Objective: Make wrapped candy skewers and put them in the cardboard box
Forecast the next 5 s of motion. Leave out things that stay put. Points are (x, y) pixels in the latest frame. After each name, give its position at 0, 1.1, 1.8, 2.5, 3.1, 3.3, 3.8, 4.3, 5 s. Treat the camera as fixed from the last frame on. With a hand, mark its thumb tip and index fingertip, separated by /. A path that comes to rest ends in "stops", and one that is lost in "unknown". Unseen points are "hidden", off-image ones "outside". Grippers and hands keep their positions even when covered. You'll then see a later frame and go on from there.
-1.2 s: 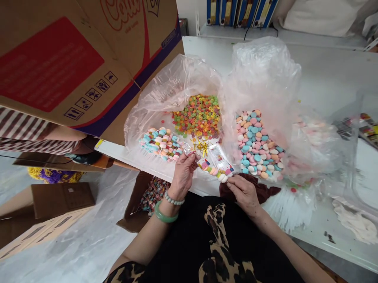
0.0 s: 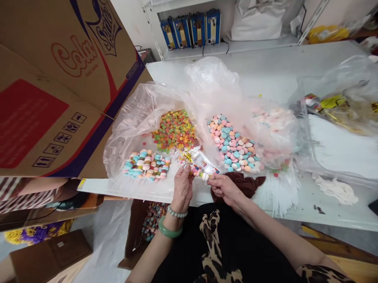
pastel marshmallow candy skewer: (200, 174) (192, 173) (188, 177) (189, 175) (189, 174) (189, 172) (190, 171) (189, 166) (180, 169)
clear printed candy wrapper: (185, 163) (176, 168) (173, 170) (173, 169) (179, 169) (184, 169) (186, 169) (187, 164) (177, 168)
left hand: (189, 164)/(189, 169) (184, 167)/(184, 176) (174, 161)/(180, 165) (176, 161)/(181, 166) (182, 164)/(188, 168) (182, 163)/(191, 167) (187, 165)/(192, 168) (191, 165)/(194, 164) (190, 170)/(190, 168)
right hand: (208, 182)/(210, 183) (204, 179)/(206, 184) (202, 183)/(203, 186) (204, 181)/(204, 183) (199, 182)/(200, 184) (199, 180)/(201, 183) (201, 180)/(201, 185) (196, 173)/(202, 182) (195, 178)/(195, 182)

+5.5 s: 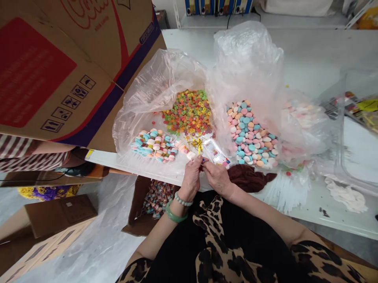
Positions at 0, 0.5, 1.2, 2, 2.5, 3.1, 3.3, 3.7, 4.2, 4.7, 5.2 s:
pastel marshmallow candy skewer: (188, 153) (187, 152) (186, 159) (199, 162) (169, 159) (168, 157) (169, 160) (178, 155) (182, 153) (195, 173) (188, 177)
clear printed candy wrapper: (187, 152) (185, 150) (185, 159) (199, 161) (169, 157) (168, 155) (169, 158) (178, 153) (183, 151) (196, 172) (189, 176)
gold twist tie: hidden hidden hidden hidden hidden hidden hidden hidden (184, 164) (184, 177) (185, 175)
left hand: (201, 155)/(205, 159) (201, 155)/(207, 153) (202, 158)/(206, 158) (199, 170)/(200, 176) (167, 172)/(169, 180) (170, 166)/(172, 171) (170, 171)/(171, 177) (179, 164)/(178, 172) (181, 163)/(183, 170) (186, 178)/(188, 184) (181, 169)/(183, 171)
right hand: (205, 167)/(204, 172) (200, 161)/(203, 165) (200, 165)/(200, 171) (198, 157)/(202, 157) (188, 148)/(187, 149) (188, 152)/(187, 153) (188, 150)/(186, 150) (182, 164)/(184, 168) (187, 164)/(185, 168) (182, 183)/(181, 176) (184, 165)/(185, 173)

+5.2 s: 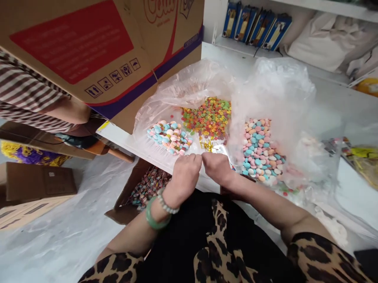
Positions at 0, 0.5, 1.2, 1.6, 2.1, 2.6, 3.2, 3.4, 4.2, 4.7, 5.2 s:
clear printed candy wrapper: (202, 172) (194, 174) hidden hidden hidden hidden hidden hidden hidden hidden hidden
clear printed candy wrapper: hidden hidden (220, 158) (239, 155) (204, 165) (158, 171) (167, 169) (174, 161) (184, 152) (187, 143) (192, 146)
pastel marshmallow candy skewer: hidden hidden hidden hidden hidden hidden (199, 148) (197, 146) (201, 157) (211, 158) (214, 154)
left hand: (198, 163)/(199, 165) (198, 180)/(199, 181) (175, 192)/(178, 187) (212, 178)/(214, 177) (211, 162)/(208, 168) (167, 166)/(168, 168) (173, 166)/(173, 167) (179, 161)/(181, 160) (195, 151)/(195, 152) (192, 142)/(189, 145) (195, 142)/(194, 146)
right hand: (202, 160)/(200, 168) (198, 175)/(201, 177) (230, 164)/(231, 161) (242, 161)/(240, 163) (212, 170)/(215, 168) (179, 164)/(178, 167) (204, 159)/(203, 161) (207, 155)/(208, 158) (212, 167)/(211, 170) (221, 171)/(220, 172) (227, 168)/(225, 172)

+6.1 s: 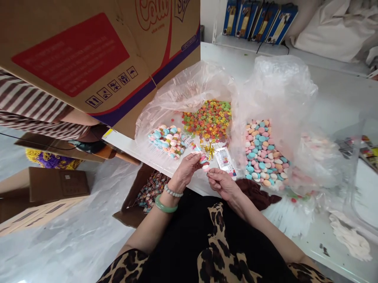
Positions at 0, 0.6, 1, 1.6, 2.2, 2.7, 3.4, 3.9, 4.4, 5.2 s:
left hand: (201, 153)/(202, 157) (194, 150)/(198, 156) (195, 153)/(196, 155) (198, 154)/(200, 157) (195, 151)/(195, 150) (203, 153)/(200, 157) (194, 148)/(196, 149) (196, 149)/(195, 150) (186, 147)/(185, 149) (206, 156)/(207, 158)

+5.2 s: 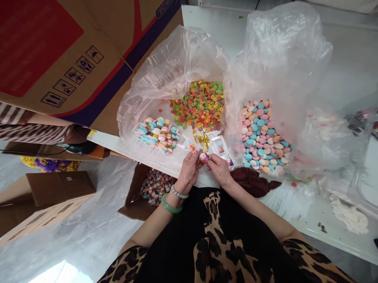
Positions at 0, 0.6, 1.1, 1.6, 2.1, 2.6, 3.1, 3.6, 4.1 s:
clear printed candy wrapper: (192, 149) (191, 146) (186, 151) (183, 152) (193, 155) (202, 160) (188, 149) (186, 147) (196, 146)
pastel marshmallow candy skewer: (196, 152) (194, 149) (189, 154) (184, 153) (195, 156) (202, 162) (188, 151) (185, 149) (196, 148)
left hand: (198, 150)/(200, 151) (206, 155)/(203, 153) (192, 149)/(199, 157) (190, 151)/(193, 161) (204, 157)/(209, 156) (202, 171)/(201, 180) (185, 162)/(184, 169) (186, 156)/(184, 162) (195, 159)/(193, 165)
right hand: (207, 161)/(209, 166) (207, 161)/(204, 152) (200, 166)/(199, 160) (197, 168)/(196, 168) (203, 159)/(202, 167) (196, 166)/(198, 166) (210, 141)/(209, 144) (224, 137)/(219, 138) (197, 155)/(199, 159)

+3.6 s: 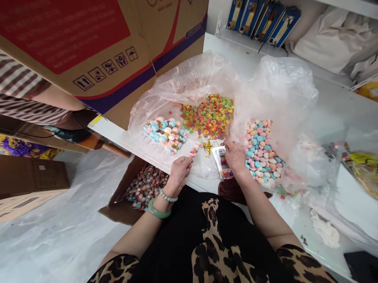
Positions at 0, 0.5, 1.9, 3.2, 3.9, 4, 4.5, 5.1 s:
clear printed candy wrapper: (194, 149) (204, 150) (214, 176) (175, 194) hidden hidden hidden hidden
pastel marshmallow candy skewer: (194, 151) (204, 152) (213, 176) (175, 194) hidden hidden hidden hidden
gold twist tie: hidden (201, 161) hidden (184, 191) hidden hidden hidden hidden
clear printed candy wrapper: hidden hidden hidden (223, 162) (223, 162) (232, 161) (197, 163) (165, 177)
left hand: (194, 157)/(191, 163) (204, 161)/(199, 166) (203, 177)/(201, 178) (171, 198)/(168, 200) (213, 177)/(213, 180) (221, 176)/(220, 175) (202, 163)/(201, 166) (179, 178)/(177, 181)
right hand: (228, 146)/(223, 146) (204, 158)/(204, 162) (202, 174)/(197, 173) (190, 187)/(190, 190) (243, 162)/(239, 162) (237, 164)/(234, 163) (204, 170)/(208, 172) (179, 149)/(181, 153)

